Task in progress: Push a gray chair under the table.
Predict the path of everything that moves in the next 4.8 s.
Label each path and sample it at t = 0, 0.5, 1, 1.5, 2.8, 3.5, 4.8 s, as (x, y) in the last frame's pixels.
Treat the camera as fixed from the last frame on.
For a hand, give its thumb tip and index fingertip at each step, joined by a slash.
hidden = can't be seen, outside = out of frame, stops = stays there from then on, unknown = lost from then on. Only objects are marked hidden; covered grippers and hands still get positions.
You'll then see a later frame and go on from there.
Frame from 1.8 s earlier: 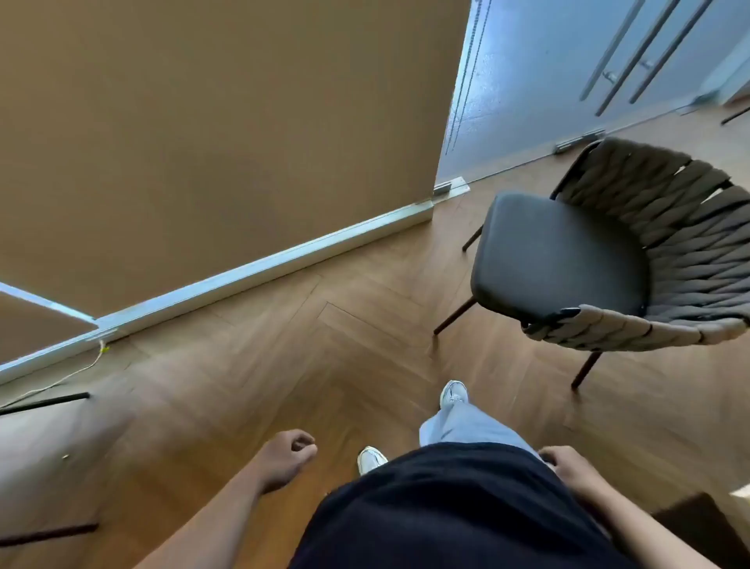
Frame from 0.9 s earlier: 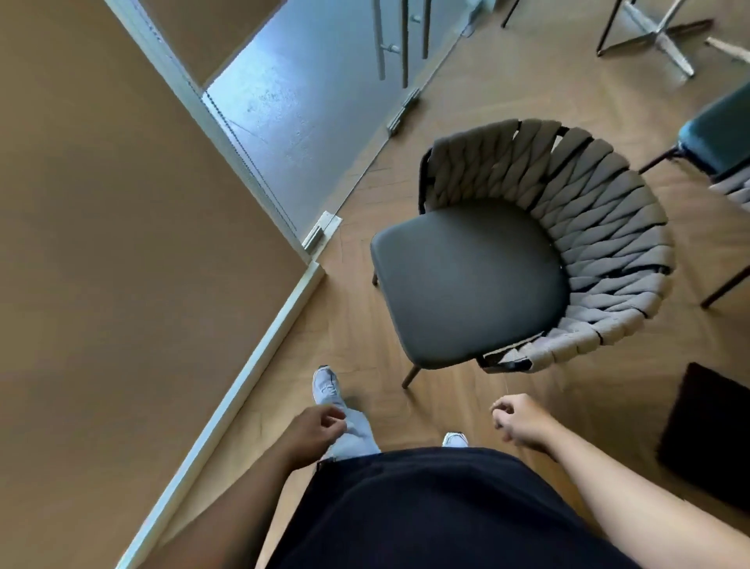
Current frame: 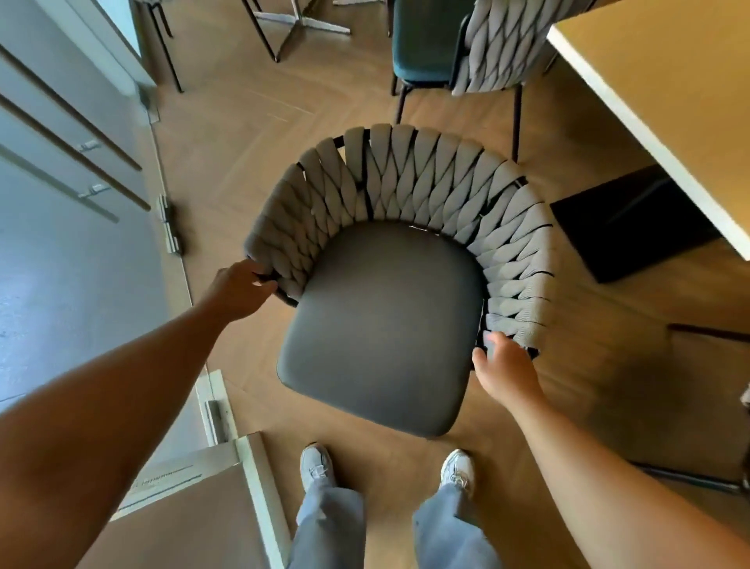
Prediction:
gray chair with woven backrest: (393, 293) (395, 290) (425, 297) (441, 311) (442, 313) (478, 313) (501, 313)
left hand: (276, 283)/(267, 277) (266, 249)/(251, 233) (289, 295)/(278, 282) (318, 316)/(296, 302) (333, 233)/(330, 217) (366, 306)/(355, 292) (372, 312)/(389, 294)
right hand: (477, 350)/(486, 341) (508, 341)/(512, 329) (569, 304)/(561, 280) (534, 308)/(541, 297) (310, 331)/(331, 314) (407, 421)/(408, 380) (389, 367)/(381, 389)

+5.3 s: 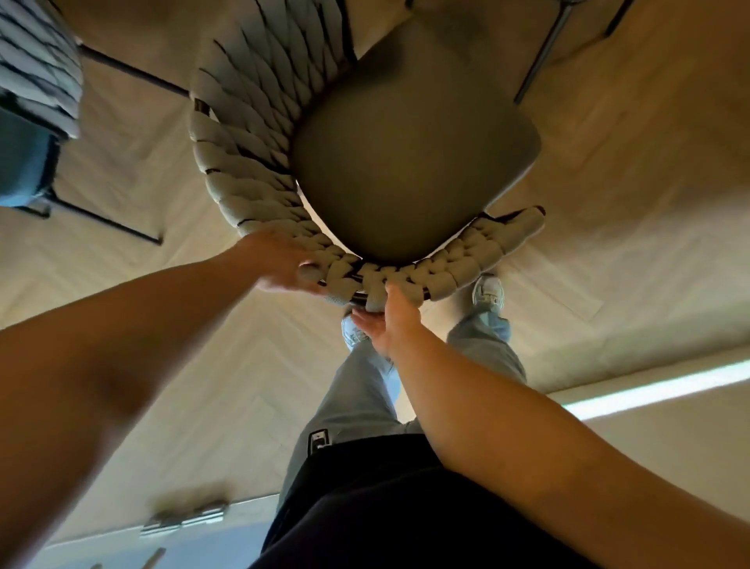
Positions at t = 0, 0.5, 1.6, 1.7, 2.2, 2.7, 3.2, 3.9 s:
gray chair with woven backrest: (381, 158) (379, 153) (335, 171) (332, 172) (303, 179) (297, 174) (256, 169) (259, 175)
left hand: (334, 293)/(324, 262) (317, 294)/(310, 255) (385, 305)/(359, 276) (365, 308)/(341, 285) (264, 296)/(270, 262) (262, 291)/(274, 270) (241, 289)/(244, 274) (205, 271)/(153, 266)
right hand: (385, 289)/(369, 306) (381, 289)/(381, 299) (434, 245)/(444, 250) (426, 251)/(440, 255) (362, 276)/(380, 291) (364, 276)/(382, 290) (341, 253)/(360, 261) (351, 251)/(372, 265)

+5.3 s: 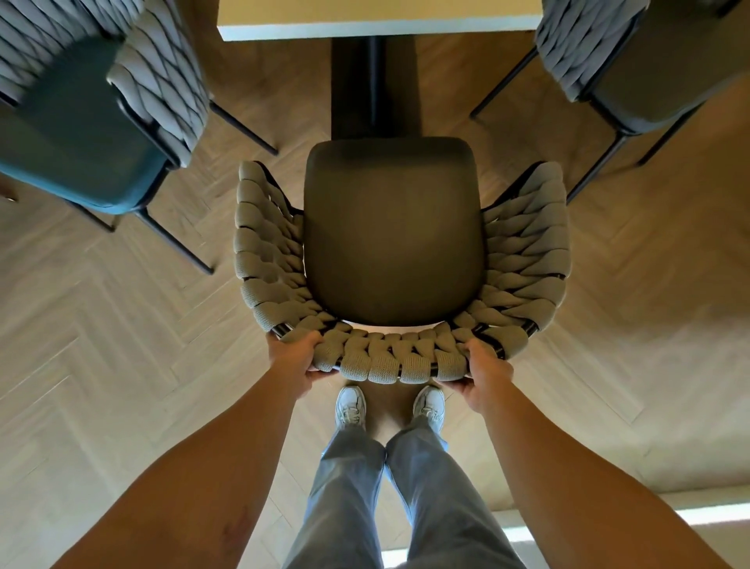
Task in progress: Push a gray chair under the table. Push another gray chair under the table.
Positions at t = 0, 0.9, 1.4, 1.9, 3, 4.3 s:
gray chair with woven backrest: (395, 252) (390, 251) (386, 254) (388, 254) (386, 253) (432, 163)
left hand: (327, 342)/(296, 324) (339, 344)/(321, 331) (332, 350)/(318, 339) (326, 349)/(318, 343) (324, 351)/(277, 337) (382, 362)/(387, 354)
right hand: (455, 345)/(467, 353) (442, 342)/(454, 344) (433, 347)/(448, 347) (432, 345)/(444, 353) (450, 360)/(457, 368) (492, 388)/(494, 395)

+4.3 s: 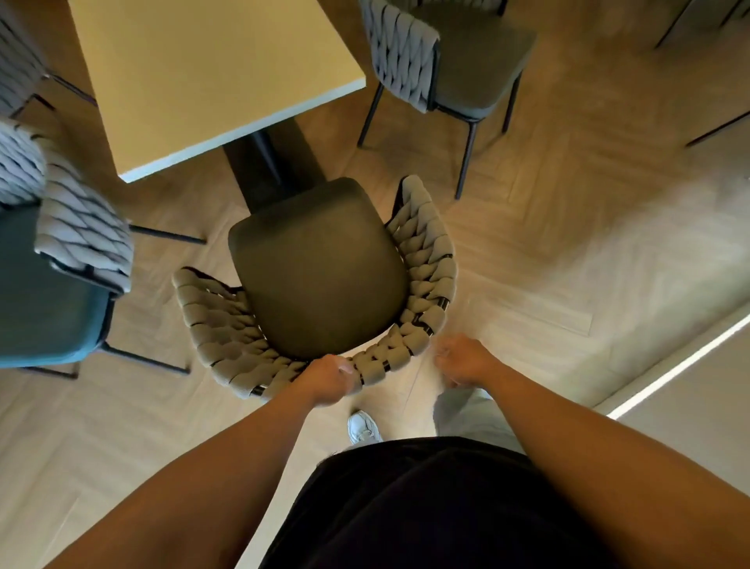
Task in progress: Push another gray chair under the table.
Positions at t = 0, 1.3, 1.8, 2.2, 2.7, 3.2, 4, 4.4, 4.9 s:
gray chair with woven backrest: (457, 49) (457, 49) (457, 49) (457, 49) (457, 49) (457, 49) (439, 42) (434, 57) (433, 55)
left hand: (350, 375)/(354, 368) (513, 94)/(511, 97) (581, 5)/(583, 6) outside outside outside outside outside outside
right hand: (435, 357)/(438, 361) (636, 80)/(628, 91) outside outside outside outside outside outside outside

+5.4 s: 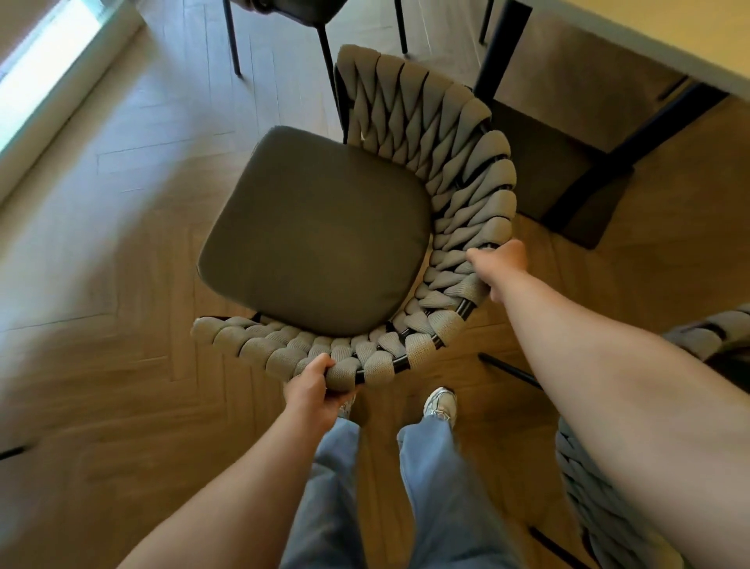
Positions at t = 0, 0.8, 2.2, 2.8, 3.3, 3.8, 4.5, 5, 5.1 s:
gray chair with woven backrest: (349, 241) (352, 224) (368, 227) (385, 232) (385, 233) (385, 234) (368, 240) (364, 229) (361, 222)
left hand: (342, 362)/(333, 365) (259, 313)/(249, 309) (284, 325)/(268, 314) (251, 272)/(242, 248) (250, 259)/(240, 252) (269, 290)/(236, 261) (226, 254)/(217, 237) (220, 247)/(218, 227) (217, 238)/(214, 221)
right hand: (467, 251)/(494, 245) (423, 291)/(453, 301) (437, 301)/(472, 315) (386, 335)/(407, 356) (391, 326)/(402, 349) (407, 337)/(429, 354) (351, 336)/(366, 351) (357, 317)/(374, 327) (353, 308)/(367, 317)

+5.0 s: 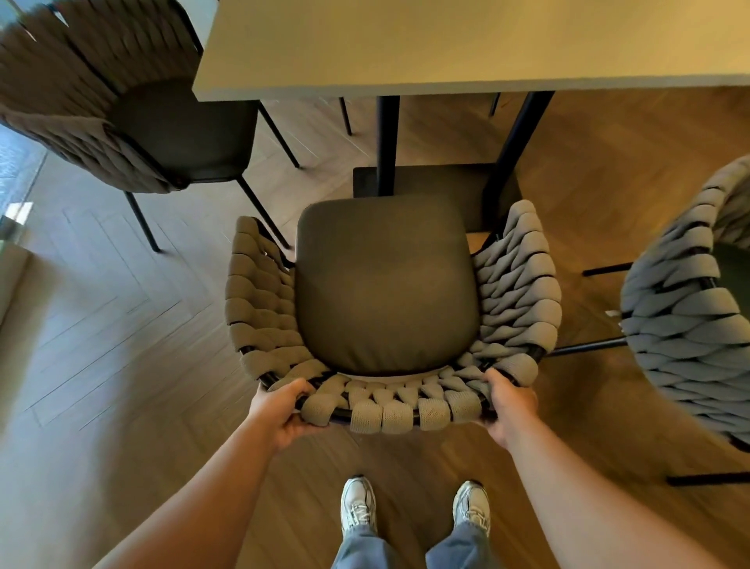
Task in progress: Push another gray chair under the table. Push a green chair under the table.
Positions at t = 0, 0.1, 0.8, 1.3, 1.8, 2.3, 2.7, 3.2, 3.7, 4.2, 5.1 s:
gray chair with woven backrest: (389, 307) (383, 304) (379, 302) (378, 301) (372, 279) stops
green chair with woven backrest: (721, 287) (721, 287) (721, 287) (721, 287) (721, 287) (721, 287) (721, 287) (721, 287) (721, 287) (721, 315) (727, 317)
left hand: (316, 394)/(295, 378) (307, 388)/(286, 375) (297, 383)/(269, 361) (297, 385)/(266, 363) (314, 418)/(304, 415) (380, 530)/(384, 495) outside/(520, 538) (683, 497)/(668, 479) outside (716, 242)/(712, 239) outside/(713, 290)
right hand: (478, 374)/(489, 375) (468, 370)/(476, 371) (461, 371)/(476, 376) (464, 372)/(473, 375) (460, 418)/(473, 405) outside outside outside outside outside/(726, 340) outside

